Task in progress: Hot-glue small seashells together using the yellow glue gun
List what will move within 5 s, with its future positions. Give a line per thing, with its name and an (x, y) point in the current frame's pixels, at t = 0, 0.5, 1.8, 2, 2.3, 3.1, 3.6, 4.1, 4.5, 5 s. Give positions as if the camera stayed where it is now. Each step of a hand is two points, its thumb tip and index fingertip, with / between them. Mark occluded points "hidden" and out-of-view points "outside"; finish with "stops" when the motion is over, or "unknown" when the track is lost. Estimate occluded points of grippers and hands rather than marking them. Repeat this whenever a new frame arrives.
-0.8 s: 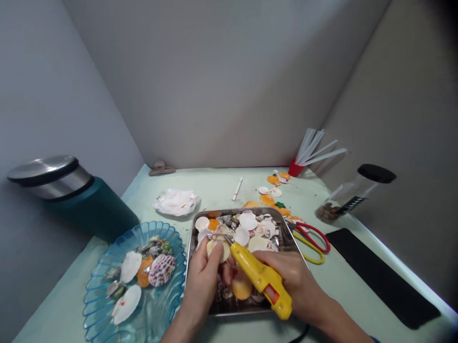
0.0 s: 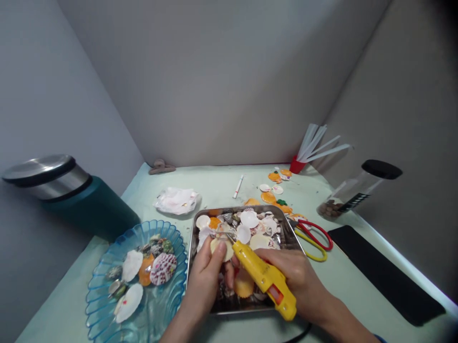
yellow hot glue gun: (263, 273) (264, 276) (263, 274) (265, 268) (264, 272) (271, 267) (269, 268) (269, 267) (273, 265) (279, 246)
pale yellow seashell piece: (221, 249) (223, 249) (221, 249) (221, 247) (222, 249) (224, 244) (225, 245) (225, 246) (226, 246) (236, 253)
left hand: (226, 243)/(229, 250) (230, 245)/(232, 257) (229, 242)/(230, 252) (228, 241)/(228, 253) (228, 240)/(230, 252) (230, 247)/(232, 250) (230, 247)/(233, 255) (229, 247)/(235, 247) (229, 245)/(235, 249) (240, 252)/(245, 263)
right hand: (256, 284)/(252, 266) (257, 284)/(252, 265) (257, 283)/(251, 266) (259, 280)/(253, 262) (258, 282)/(252, 266) (264, 279)/(254, 263) (265, 279)/(255, 266) (264, 276)/(257, 265) (264, 275)/(255, 262) (263, 257)/(260, 255)

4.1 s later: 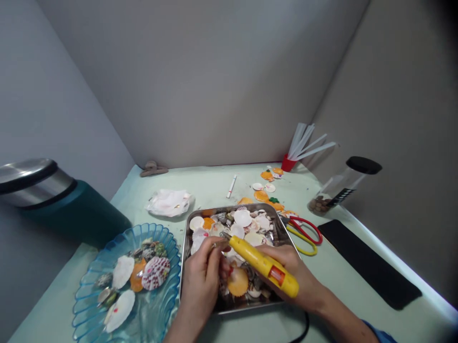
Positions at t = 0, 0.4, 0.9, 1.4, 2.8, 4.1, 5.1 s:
yellow hot glue gun: (262, 264) (265, 262) (271, 243) (269, 250) (268, 244) (257, 269) (256, 272)
pale yellow seashell piece: (218, 246) (219, 246) (229, 253) (236, 260) (238, 262) (216, 251) (216, 250)
left hand: (223, 246)/(229, 246) (222, 245)/(228, 248) (233, 251)/(239, 261) (240, 258)/(243, 274) (241, 259)/(242, 277) (222, 242)/(224, 252) (223, 242)/(224, 255)
right hand: (258, 273)/(250, 263) (257, 273)/(249, 260) (255, 254)/(253, 253) (252, 258)/(254, 261) (253, 255)/(255, 260) (251, 279)/(245, 269) (250, 284)/(243, 271)

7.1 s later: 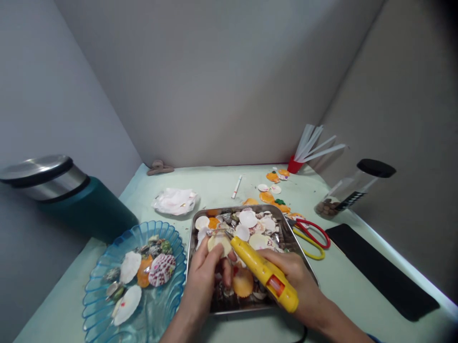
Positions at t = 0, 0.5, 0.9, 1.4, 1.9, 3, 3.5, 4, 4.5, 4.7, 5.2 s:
left hand: (223, 242)/(227, 251) (226, 241)/(230, 254) (225, 240)/(231, 258) (230, 243)/(235, 263) (231, 243)/(231, 260) (233, 245)/(233, 262) (228, 243)/(227, 257) (233, 246)/(230, 257) (232, 245)/(231, 258) (232, 246)/(230, 257) (229, 244)/(227, 256)

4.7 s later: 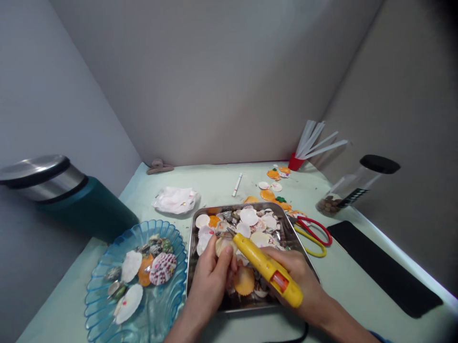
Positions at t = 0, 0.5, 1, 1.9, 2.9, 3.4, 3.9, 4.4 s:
left hand: (233, 244)/(231, 256) (230, 243)/(228, 255) (229, 240)/(225, 248) (231, 242)/(227, 254) stops
right hand: (259, 277)/(249, 263) (260, 280)/(252, 269) (262, 279)/(255, 269) (261, 279)/(255, 271) (260, 281)/(251, 268) (260, 280)/(254, 270) stops

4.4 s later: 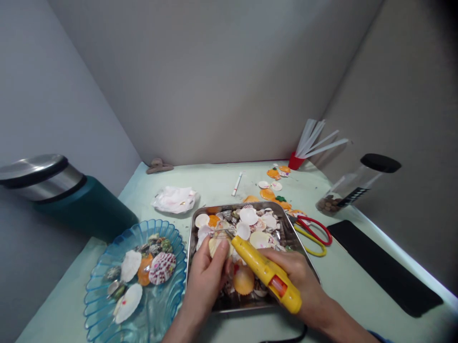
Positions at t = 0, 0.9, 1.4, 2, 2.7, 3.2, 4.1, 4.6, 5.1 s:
yellow hot glue gun: (266, 271) (264, 272) (266, 267) (266, 268) (273, 257) (270, 262) (272, 266) (266, 274) (267, 274)
right hand: (260, 279)/(254, 270) (258, 282)/(251, 269) (260, 278)/(251, 263) (260, 278)/(252, 266) (265, 268)/(266, 272) (265, 272)/(265, 274) (263, 273)/(256, 268) (260, 281)/(249, 267) (259, 282)/(252, 272)

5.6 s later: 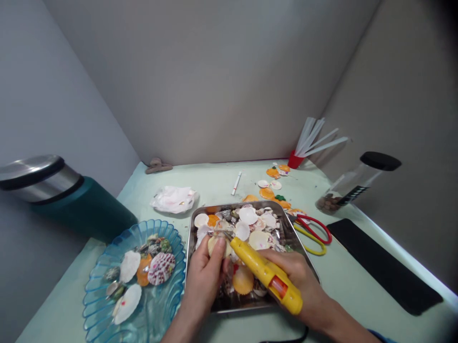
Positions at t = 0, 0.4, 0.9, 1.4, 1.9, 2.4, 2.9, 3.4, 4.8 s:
left hand: (226, 237)/(222, 253) (225, 238)/(223, 253) (224, 236)/(221, 247) (226, 237)/(221, 249) (225, 236)/(222, 250) (226, 236)/(222, 250) (227, 238)/(225, 255) (233, 241)/(230, 261) (227, 240)/(225, 258)

